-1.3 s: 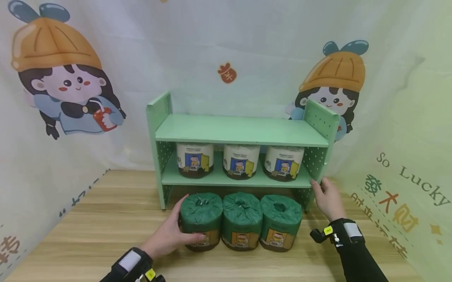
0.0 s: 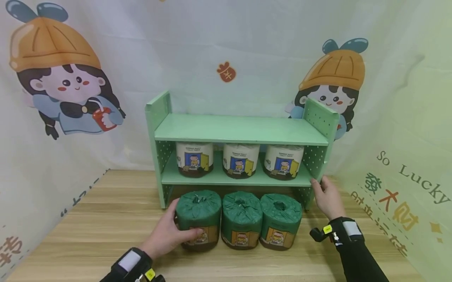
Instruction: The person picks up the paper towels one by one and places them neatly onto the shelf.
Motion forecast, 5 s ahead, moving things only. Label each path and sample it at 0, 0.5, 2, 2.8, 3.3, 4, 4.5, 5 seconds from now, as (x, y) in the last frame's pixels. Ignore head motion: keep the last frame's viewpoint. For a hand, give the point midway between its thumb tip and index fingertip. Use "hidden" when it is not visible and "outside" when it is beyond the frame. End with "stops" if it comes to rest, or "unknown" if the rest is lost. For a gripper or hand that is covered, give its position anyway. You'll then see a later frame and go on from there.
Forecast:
green-wrapped paper roll: (199, 220) (195, 214) (185, 117) (188, 110) stops
left hand: (193, 207) (189, 202) (179, 114) (177, 109) (173, 107) (188, 145) (209, 174) (226, 201)

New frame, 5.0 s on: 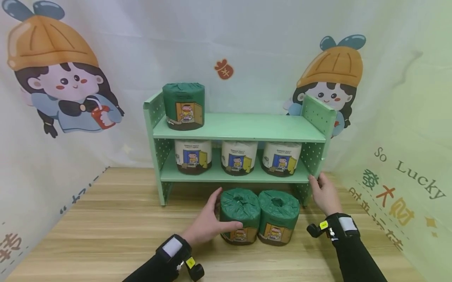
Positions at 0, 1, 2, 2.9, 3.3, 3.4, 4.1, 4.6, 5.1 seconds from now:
green-wrapped paper roll: (240, 216) (239, 217) (237, 212) (239, 201) (238, 187) (238, 181) (229, 131) (231, 119) (232, 115)
left hand: (225, 198) (228, 206) (226, 200) (224, 190) (222, 176) (221, 170) (214, 125) (213, 116) (215, 114)

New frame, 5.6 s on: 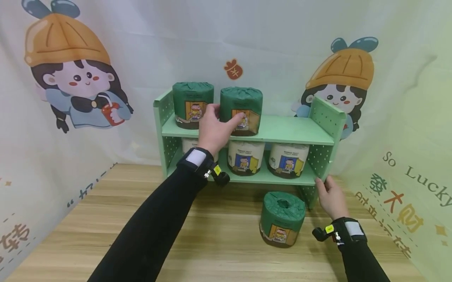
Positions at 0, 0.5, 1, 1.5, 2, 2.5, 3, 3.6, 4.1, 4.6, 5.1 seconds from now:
left hand: (226, 112) (227, 110) (225, 113) (229, 134) (243, 168) (253, 185) (258, 198) (260, 206) (262, 211) stops

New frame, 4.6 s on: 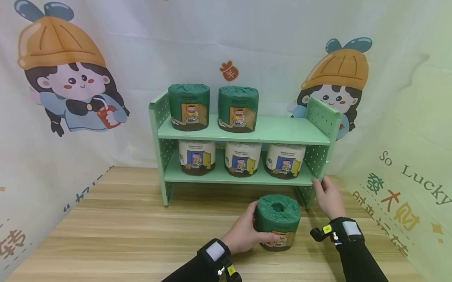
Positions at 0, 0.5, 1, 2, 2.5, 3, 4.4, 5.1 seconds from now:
green-wrapped paper roll: (278, 222) (278, 224) (279, 223) (286, 214) (293, 182) (299, 155) (290, 123) (289, 118)
left hand: (262, 210) (263, 211) (263, 210) (270, 200) (274, 172) (275, 147) (269, 119) (275, 123)

